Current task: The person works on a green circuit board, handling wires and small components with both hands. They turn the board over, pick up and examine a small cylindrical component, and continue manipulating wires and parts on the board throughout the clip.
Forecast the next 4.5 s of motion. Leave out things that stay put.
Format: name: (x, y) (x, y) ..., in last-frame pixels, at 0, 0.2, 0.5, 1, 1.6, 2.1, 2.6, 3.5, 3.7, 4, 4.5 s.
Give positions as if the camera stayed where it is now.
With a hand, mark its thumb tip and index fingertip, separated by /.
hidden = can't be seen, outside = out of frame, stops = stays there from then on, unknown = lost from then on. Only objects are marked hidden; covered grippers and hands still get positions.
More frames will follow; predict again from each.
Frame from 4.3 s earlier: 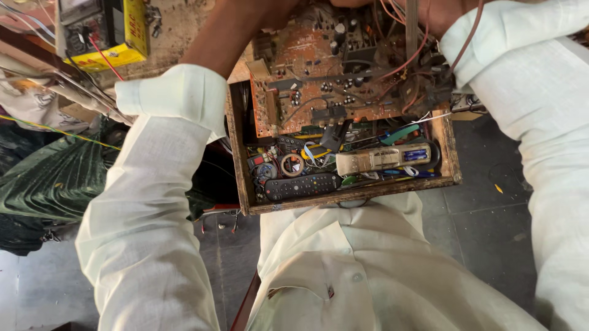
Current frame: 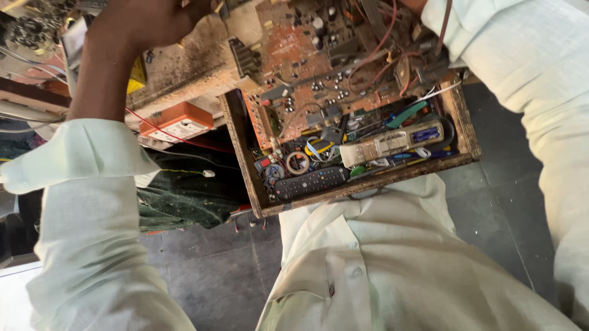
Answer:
large green and brown circuit board: (345, 64) (345, 64) (345, 64) (345, 64) (348, 60) (358, 78) (433, 127) (335, 79) (333, 76) (341, 76) (326, 76)

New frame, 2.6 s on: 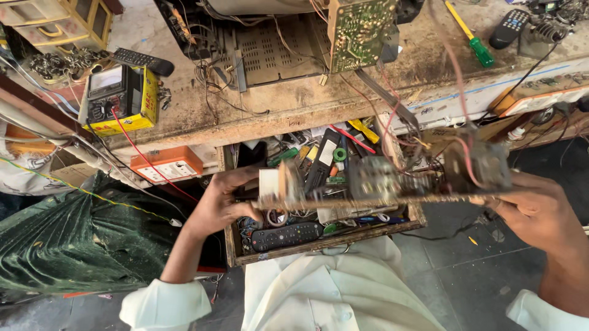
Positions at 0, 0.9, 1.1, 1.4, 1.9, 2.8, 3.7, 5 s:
large green and brown circuit board: (382, 191) (308, 146) (306, 143) (311, 145) (299, 143) (295, 143) (293, 148) (294, 122)
left hand: (258, 216)/(264, 175) (203, 146)/(221, 142) (204, 146)/(221, 142) (207, 145)/(213, 138) (192, 135)/(201, 131) (193, 142)/(203, 139) (201, 144)/(218, 154) (196, 135)/(209, 117)
right hand: (488, 200)/(484, 191) (397, 196)/(406, 188) (393, 208)/(406, 195) (395, 185)/(400, 177) (383, 164)/(392, 165) (361, 180)/(373, 181) (361, 195)/(378, 183) (373, 168)/(390, 148)

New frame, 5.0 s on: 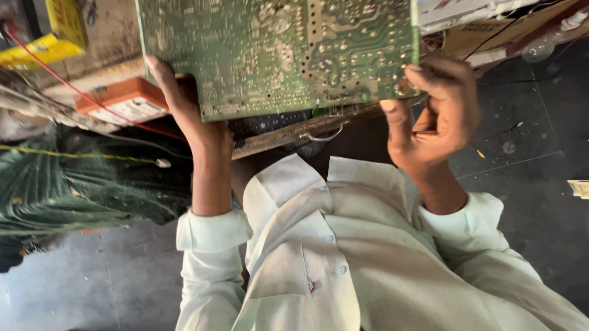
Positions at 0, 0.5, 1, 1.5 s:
large green and brown circuit board: (281, 37) (258, 28) (258, 31) (259, 36)
left hand: (151, 70)/(168, 40) (149, 86)/(161, 58) (157, 92)/(173, 68) (157, 89)/(171, 65)
right hand: (384, 102)/(409, 69) (358, 121)/(378, 106) (354, 122)/(371, 106) (349, 132)/(370, 109)

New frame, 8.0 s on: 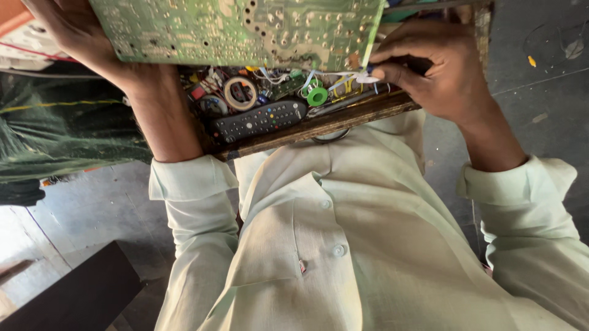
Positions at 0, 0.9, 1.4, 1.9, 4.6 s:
large green and brown circuit board: (239, 20) outside (227, 25) (247, 53) (221, 32)
left hand: (51, 9)/outside outside unknown
right hand: (375, 74)/(379, 59) (383, 67)/(388, 57) (375, 95)/(349, 85) (361, 82)/(347, 61) (432, 35)/(422, 25)

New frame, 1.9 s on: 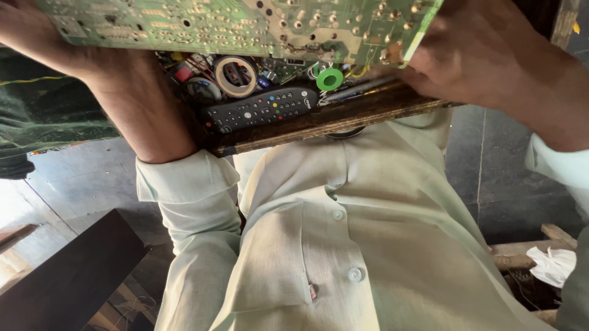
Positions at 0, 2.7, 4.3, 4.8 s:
large green and brown circuit board: (244, 18) outside hidden (311, 6)
left hand: (28, 18)/outside outside unknown
right hand: (391, 70)/(375, 42) (491, 8)/outside (427, 52)/(403, 52) (379, 44)/(367, 37)

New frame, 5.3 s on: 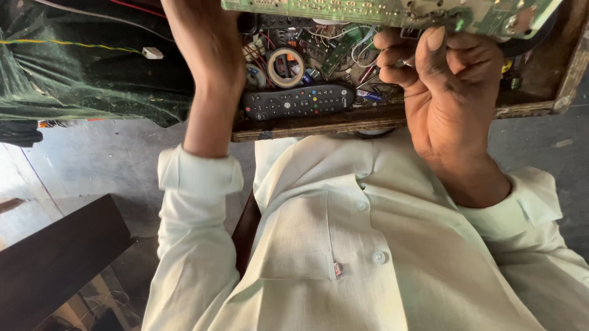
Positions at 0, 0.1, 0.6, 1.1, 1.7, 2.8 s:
black remote with coloured buttons: (298, 101) (298, 101) (308, 99) (271, 51) (267, 55) (297, 107)
roll of white tape: (285, 67) (285, 67) (299, 57) hidden hidden (284, 84)
left hand: outside (238, 21)/(244, 31) (299, 99)/(317, 70) (256, 75)/(250, 36) (248, 85)/(244, 39) (273, 119)/(280, 70)
right hand: (434, 39)/(414, 51) (433, 38)/(425, 66) (436, 42)/(430, 46) (432, 55)/(431, 63) (438, 55)/(438, 64) (443, 47)/(445, 62)

